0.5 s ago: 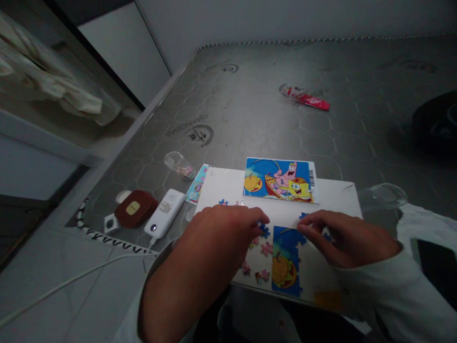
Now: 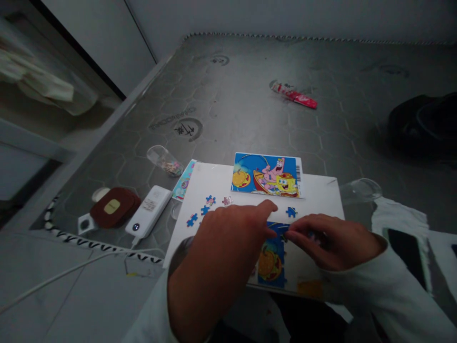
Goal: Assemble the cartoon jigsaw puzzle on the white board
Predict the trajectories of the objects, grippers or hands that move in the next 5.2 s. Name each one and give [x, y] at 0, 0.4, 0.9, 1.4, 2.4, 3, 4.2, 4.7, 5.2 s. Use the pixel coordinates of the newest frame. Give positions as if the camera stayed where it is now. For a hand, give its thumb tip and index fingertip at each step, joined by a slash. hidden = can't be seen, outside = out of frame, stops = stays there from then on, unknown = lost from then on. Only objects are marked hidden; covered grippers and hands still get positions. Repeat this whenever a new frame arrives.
blue puzzle piece: [281, 230] [294, 229] [292, 231] [286, 228] stops
left hand: [264, 231]/[273, 216] [278, 249]/[288, 240] [277, 246]/[285, 241] [270, 229]/[275, 230] [211, 208]/[210, 213] [187, 213]/[197, 214] [191, 203]/[193, 206] [208, 201]/[210, 196] [214, 199]/[214, 199]
right hand: [287, 227]/[287, 235] [300, 225]/[301, 234] [298, 226]/[301, 236] [290, 224]/[287, 229] [291, 217]/[292, 220] [290, 219]/[290, 221] [294, 219]/[292, 221] [290, 217]/[291, 220] [299, 213]/[300, 218]

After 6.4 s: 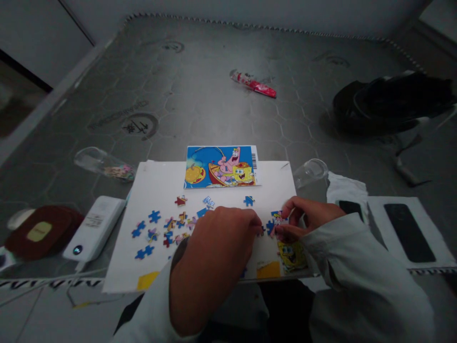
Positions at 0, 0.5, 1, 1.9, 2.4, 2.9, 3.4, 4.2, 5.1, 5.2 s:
pink and blue puzzle piece: [260, 231] [265, 233] [266, 231] [270, 236] [272, 239] [275, 237] [277, 238] hidden [264, 232] [264, 233]
left hand: [252, 224]/[258, 229] [259, 225]/[260, 232] [261, 225]/[260, 232] [270, 236]/[267, 229] [264, 230]/[260, 229] [267, 244]/[267, 246] [266, 242]/[268, 245] [256, 239]/[260, 246] [258, 232]/[256, 240] [260, 236]/[255, 243]
right hand: [278, 226]/[285, 219] [279, 228]/[284, 220] [280, 227]/[283, 219] [280, 227]/[283, 219] [279, 227]/[283, 220] [279, 227]/[283, 220] [279, 228]/[284, 220] [282, 237]/[288, 226] [281, 241]/[278, 233] [280, 239]/[279, 231]

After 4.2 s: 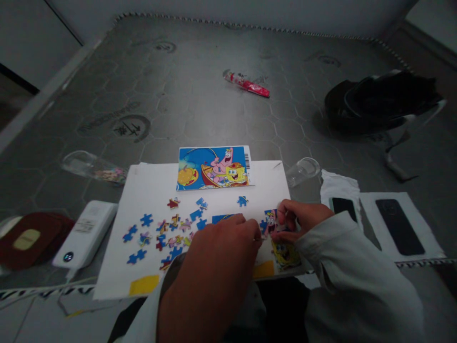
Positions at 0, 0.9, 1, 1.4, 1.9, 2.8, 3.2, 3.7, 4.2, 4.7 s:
left hand: [249, 239]/[254, 245] [252, 232]/[250, 240] [253, 235]/[249, 243] [251, 234]/[246, 244] [252, 235]/[245, 247] [252, 236]/[247, 243] [256, 239]/[254, 240] [257, 236]/[255, 240] [243, 230]/[244, 233] [232, 238]/[234, 233]
right hand: [276, 236]/[282, 225] [275, 240]/[273, 232] [274, 238]/[273, 230] [273, 224]/[277, 221] [269, 229]/[271, 223] [269, 230]/[270, 222] [271, 231]/[271, 221] [272, 231]/[271, 222] [270, 229]/[270, 221] [270, 228]/[271, 221]

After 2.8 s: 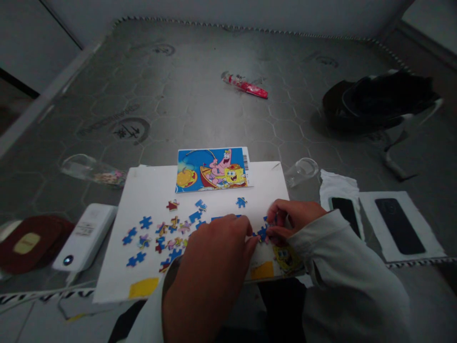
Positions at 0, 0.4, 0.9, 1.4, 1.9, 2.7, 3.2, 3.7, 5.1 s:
blue puzzle section with burger picture: [218, 219] [218, 219] [218, 219] [218, 219] [218, 219] [229, 249] [232, 246] [231, 245] [228, 250]
puzzle section with SpongeBob picture: [284, 251] [284, 251] [284, 251] [284, 251] [284, 251] [280, 244] [275, 245] stops
pink and blue puzzle piece: [256, 235] [256, 235] [256, 235] [255, 235] [255, 235] [255, 228] [250, 230] stops
left hand: [251, 237]/[247, 244] [256, 240]/[254, 241] [257, 236]/[254, 241] [242, 232]/[243, 234] [232, 239]/[233, 234] [218, 258]/[223, 251] [222, 254]/[228, 244] [222, 251]/[226, 244] [225, 234]/[223, 228]
right hand: [269, 231]/[269, 222] [271, 231]/[271, 222] [272, 232]/[270, 223] [269, 230]/[270, 222] [269, 229]/[270, 222] [273, 234]/[277, 224] [268, 239]/[270, 228] [267, 238]/[268, 227] [263, 218]/[258, 213]

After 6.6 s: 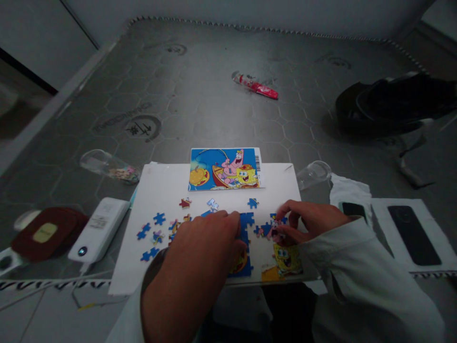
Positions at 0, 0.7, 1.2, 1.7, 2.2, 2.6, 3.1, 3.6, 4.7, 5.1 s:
blue puzzle section with burger picture: [241, 248] [234, 247] [234, 247] [234, 247] [234, 247] [234, 247] [234, 247] [234, 247] [234, 254] [238, 254]
blue puzzle piece: [213, 204] [213, 204] [213, 204] [213, 204] [212, 202] [234, 218] [261, 227] [260, 226] stops
left hand: [235, 240]/[232, 238] [217, 228]/[215, 229] [190, 211]/[187, 214] unknown
right hand: [282, 224]/[278, 220] [282, 223]/[279, 220] [271, 212]/[270, 208] [262, 208]/[261, 205] [274, 223]/[277, 222] [275, 238]/[277, 229] [272, 241]/[273, 228] [272, 241]/[274, 228] [274, 235]/[276, 226] [273, 235]/[276, 225]

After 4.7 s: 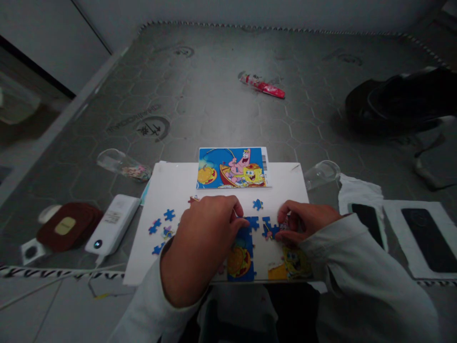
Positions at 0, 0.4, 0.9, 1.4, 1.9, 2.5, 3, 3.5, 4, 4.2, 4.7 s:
blue puzzle section with burger picture: [241, 251] [245, 251] [239, 246] [237, 250] [242, 260] [242, 260] [242, 260] [242, 260] [238, 251] stops
blue puzzle piece: [258, 204] [258, 204] [258, 204] [258, 204] [257, 204] [258, 209] [262, 220] [262, 222] [261, 221] stops
left hand: [241, 219]/[238, 220] [242, 221]/[238, 221] [237, 215]/[234, 217] [236, 219]/[233, 221] [251, 205]/[257, 201] [251, 208]/[255, 208] [259, 215]/[258, 219] [256, 214]/[254, 218] [239, 222]/[238, 219] stops
right hand: [280, 234]/[283, 225] [279, 234]/[282, 224] [280, 234]/[282, 225] [280, 234]/[283, 224] [281, 233]/[282, 224] [280, 233]/[283, 224] [281, 231]/[284, 223] [281, 232]/[284, 223] [281, 233]/[284, 224] [280, 232]/[283, 224] [267, 218]/[270, 212]

